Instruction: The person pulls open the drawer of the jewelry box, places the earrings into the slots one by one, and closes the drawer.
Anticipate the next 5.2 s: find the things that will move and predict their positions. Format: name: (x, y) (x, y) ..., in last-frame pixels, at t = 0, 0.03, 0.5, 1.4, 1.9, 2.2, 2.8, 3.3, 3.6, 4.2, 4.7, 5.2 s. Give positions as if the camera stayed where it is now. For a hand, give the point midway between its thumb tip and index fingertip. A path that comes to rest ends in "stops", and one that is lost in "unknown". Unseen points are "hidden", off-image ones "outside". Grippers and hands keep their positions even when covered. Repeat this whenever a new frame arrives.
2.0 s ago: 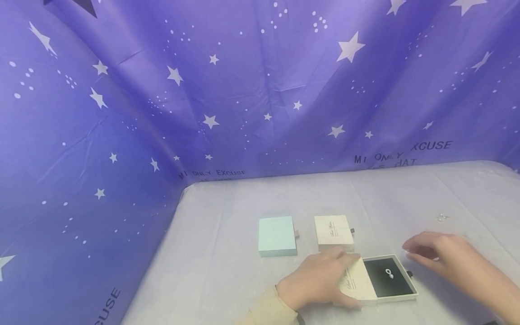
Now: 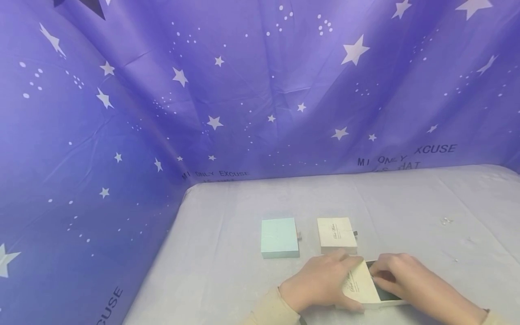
right hand: (378, 284) (378, 284) (378, 285) (380, 285) (382, 282) (389, 282) (388, 282) (388, 278) (397, 264) (420, 272) (423, 281) (418, 282)

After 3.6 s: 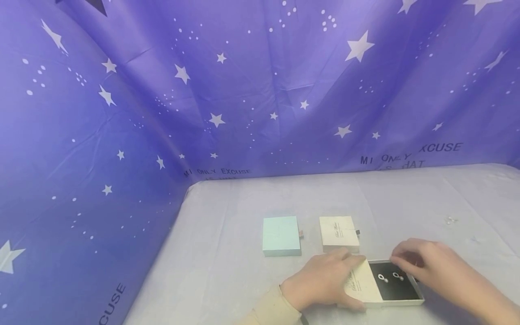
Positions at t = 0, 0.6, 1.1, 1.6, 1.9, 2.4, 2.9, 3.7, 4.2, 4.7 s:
pinkish cream drawer jewelry box: (371, 283) (372, 283) (372, 283) (370, 283) (368, 284) (367, 283) (364, 284) stops
right hand: (400, 264) (424, 272) (426, 282) (422, 282) (414, 282) (407, 283) (399, 283) (380, 285) (372, 276) (371, 282)

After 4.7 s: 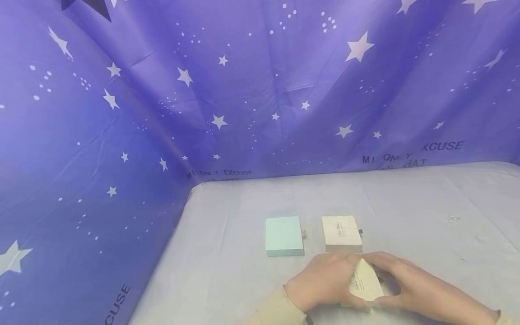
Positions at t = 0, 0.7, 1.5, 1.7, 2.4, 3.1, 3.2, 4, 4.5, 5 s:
pinkish cream drawer jewelry box: (364, 282) (376, 269) (399, 236) (403, 232) (402, 231) (402, 233) (402, 233) (406, 234) stops
left hand: (375, 288) (373, 273) (402, 240) (406, 235) (406, 235) (407, 237) (407, 237) (375, 229) (355, 236) (348, 234)
right hand: (374, 281) (390, 270) (419, 238) (421, 234) (424, 233) (418, 231) (416, 229) (383, 227) (364, 230) (357, 236)

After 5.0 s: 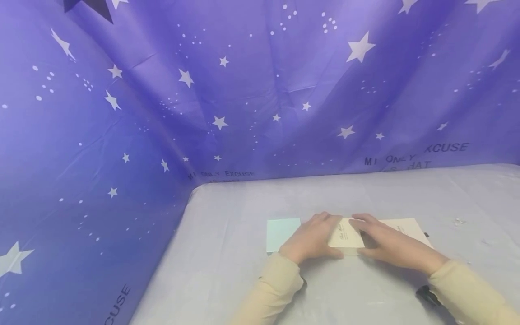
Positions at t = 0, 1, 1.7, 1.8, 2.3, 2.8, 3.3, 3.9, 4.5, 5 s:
ivory drawer jewelry box: (344, 236) (361, 254) (369, 286) (365, 288) (363, 289) (361, 286) (361, 279) (375, 276) (387, 270) (386, 265)
left hand: (350, 237) (355, 249) (359, 274) (359, 276) (354, 280) stops
right hand: (359, 239) (367, 251) (373, 276) (372, 278) (373, 278) (380, 279) (380, 281) (394, 283) (412, 282) (414, 279)

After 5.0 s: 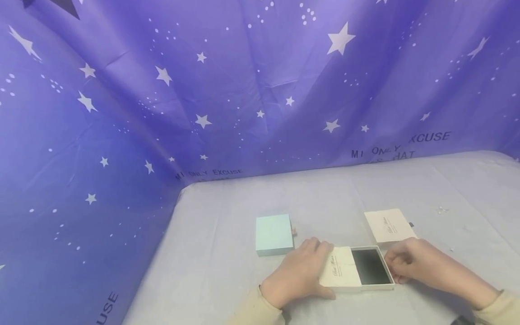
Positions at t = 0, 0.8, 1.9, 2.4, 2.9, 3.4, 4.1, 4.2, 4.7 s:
right hand: (399, 270) (399, 267) (462, 244) unknown

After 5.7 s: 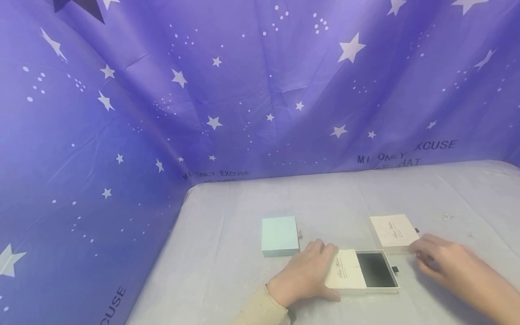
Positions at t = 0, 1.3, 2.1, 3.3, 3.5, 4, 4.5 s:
right hand: (421, 258) (393, 267) (387, 271) (379, 259) (385, 257) (403, 254) (424, 243)

